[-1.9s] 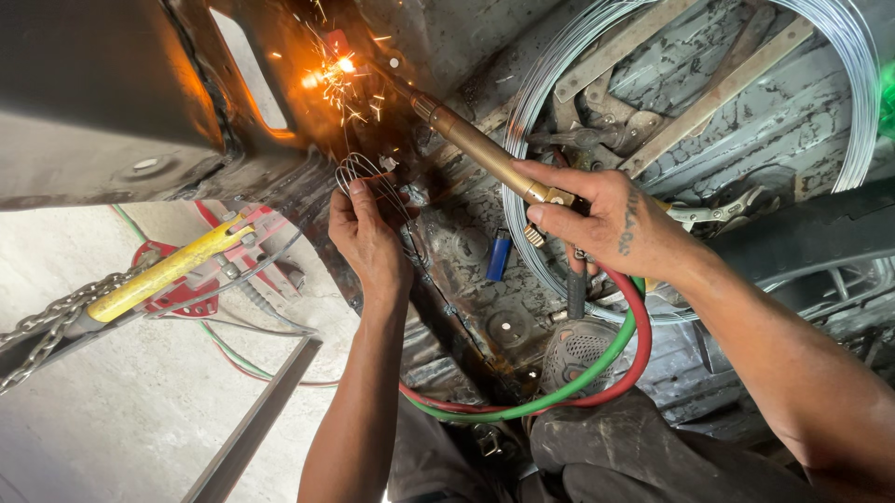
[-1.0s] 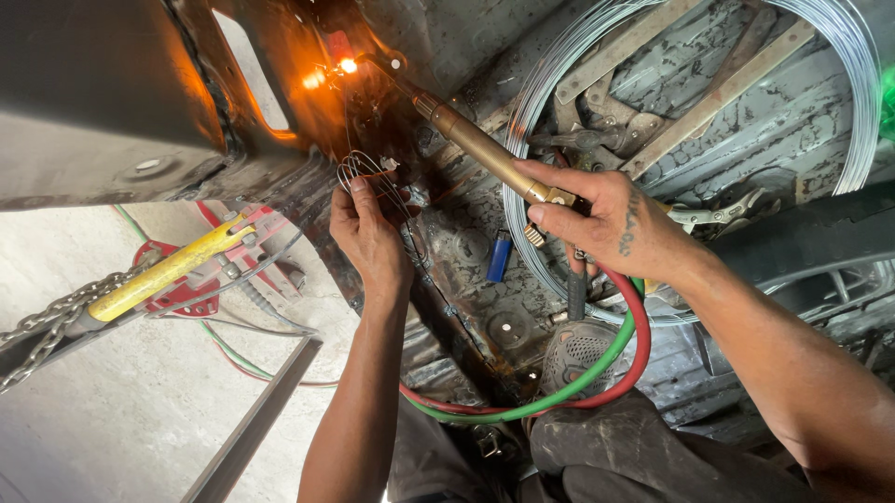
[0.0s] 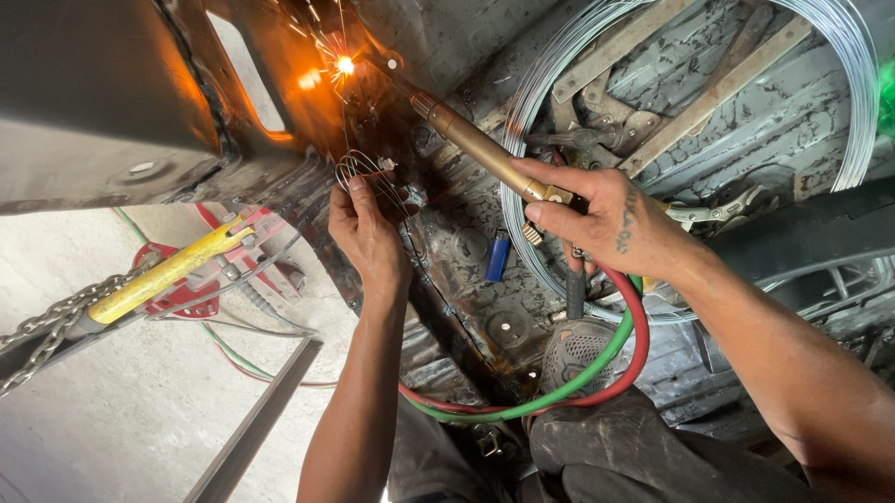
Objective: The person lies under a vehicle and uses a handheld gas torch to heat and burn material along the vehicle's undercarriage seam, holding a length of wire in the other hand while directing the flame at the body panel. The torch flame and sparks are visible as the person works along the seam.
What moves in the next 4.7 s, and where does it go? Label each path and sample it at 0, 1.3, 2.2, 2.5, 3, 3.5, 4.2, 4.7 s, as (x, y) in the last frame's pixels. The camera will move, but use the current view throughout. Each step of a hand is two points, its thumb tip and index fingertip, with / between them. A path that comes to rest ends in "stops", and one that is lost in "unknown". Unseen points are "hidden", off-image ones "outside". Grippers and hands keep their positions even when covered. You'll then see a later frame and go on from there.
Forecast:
brass gas torch with hoses: (474, 144) (473, 124) (467, 97) (470, 90) (535, 87) (613, 123) (614, 152) (608, 155)
thin looped filler wire: (355, 163) (357, 148) (350, 123) (354, 117) (408, 164) (376, 273) (315, 293) (314, 371)
left hand: (354, 179)/(374, 177) (354, 163)/(378, 162) (348, 136)/(371, 139) (349, 130)/(373, 133) (413, 180)/(398, 158) (372, 306)/(352, 275) (315, 305)/(301, 278) (304, 396)/(298, 382)
right hand: (535, 217)/(513, 162) (533, 200)/(511, 146) (527, 170)/(505, 116) (530, 163)/(508, 109) (612, 185)/(589, 118) (690, 255)/(681, 172) (688, 276)/(680, 194) (680, 275)/(668, 193)

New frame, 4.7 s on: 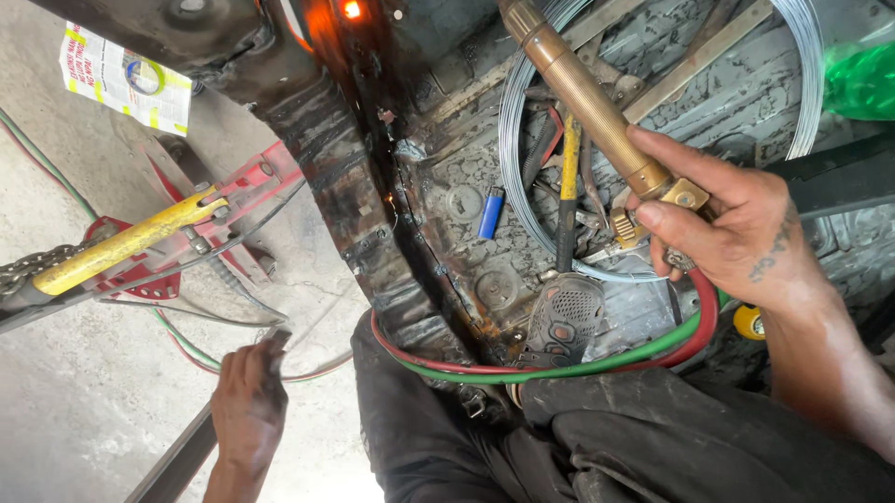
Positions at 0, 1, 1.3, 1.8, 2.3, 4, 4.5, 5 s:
brass gas torch with hoses: (587, 105) (566, 87) (498, 79) (485, 108) (451, 193) hidden hidden (396, 396)
thin looped filler wire: (284, 333) (384, 296) (374, 250) (394, 238) (435, 235) hidden hidden (396, 363)
hammer with yellow and black handle: (568, 193) (568, 193) (568, 193) (568, 193) (568, 193) (394, 36) (394, 28) (517, 31)
left hand: (273, 358)/(267, 343) (385, 326)/(386, 311) (366, 276)/(377, 261) (411, 258)/(429, 248) (477, 239)/(476, 241) unknown
right hand: (648, 218)/(639, 141) (624, 197)/(614, 120) (551, 161)/(540, 95) (528, 201)/(523, 133) (566, 219)/(595, 159) (407, 67)/(399, 11) (409, 63)/(399, 5) (528, 63)/(516, 14)

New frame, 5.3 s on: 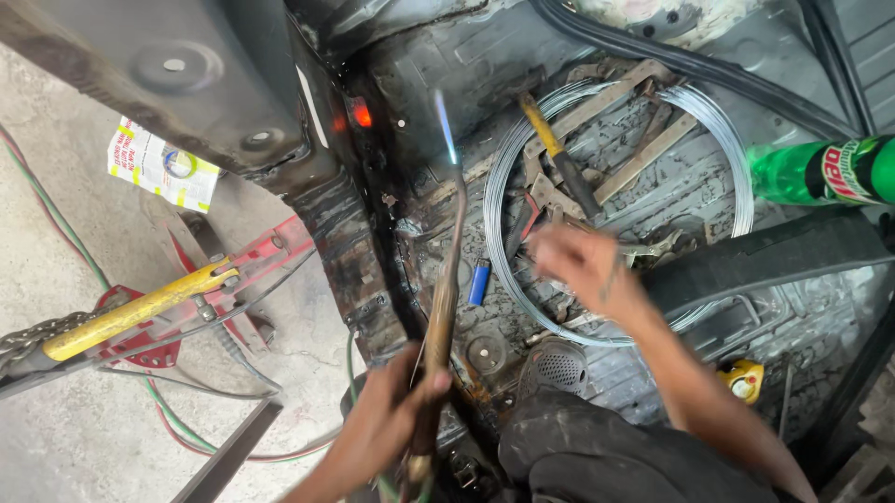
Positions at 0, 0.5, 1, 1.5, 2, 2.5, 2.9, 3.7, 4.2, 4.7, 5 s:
brass gas torch with hoses: (439, 328) (487, 213) (560, 192) (496, 179) (467, 179) (469, 184) (469, 186) (463, 190) stops
thin looped filler wire: (417, 366) (476, 340) (401, 293) (384, 302) (366, 264) (356, 256) (368, 261) (394, 314) stops
left hand: (441, 380)/(432, 369) (493, 230)/(495, 242) (405, 314)/(407, 320) (370, 337)/(379, 332) (360, 281)/(358, 281) (349, 272)/(357, 274) (361, 267)/(370, 272) (345, 244)/(352, 254) stops
right hand: (542, 259)/(529, 249) (503, 360)/(512, 262) (613, 322)/(600, 211) (536, 253)/(528, 185) (505, 241)/(494, 188) (502, 242)/(492, 190) (501, 241)/(491, 193) (496, 246)/(485, 201) stops

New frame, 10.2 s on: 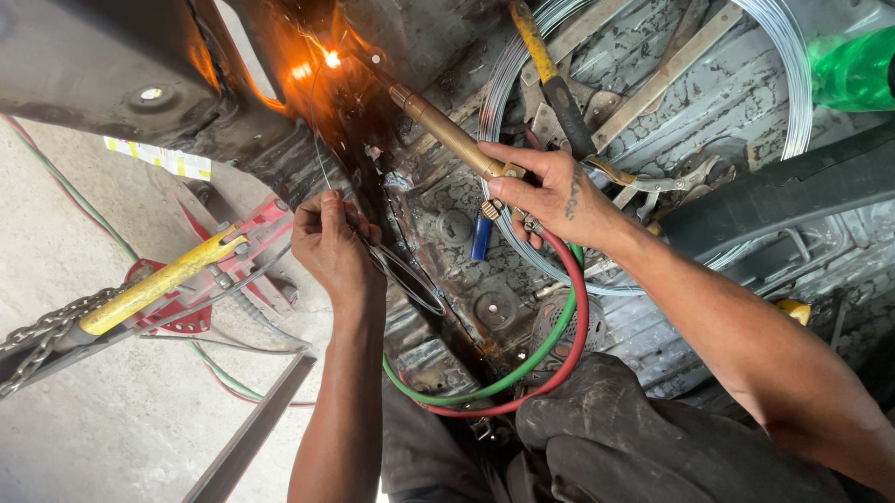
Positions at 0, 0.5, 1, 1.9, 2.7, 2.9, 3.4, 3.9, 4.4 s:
right hand: (494, 188)/(482, 145) (493, 189)/(481, 146) (492, 190)/(481, 147) (490, 192)/(477, 148) (488, 214)/(476, 146) stops

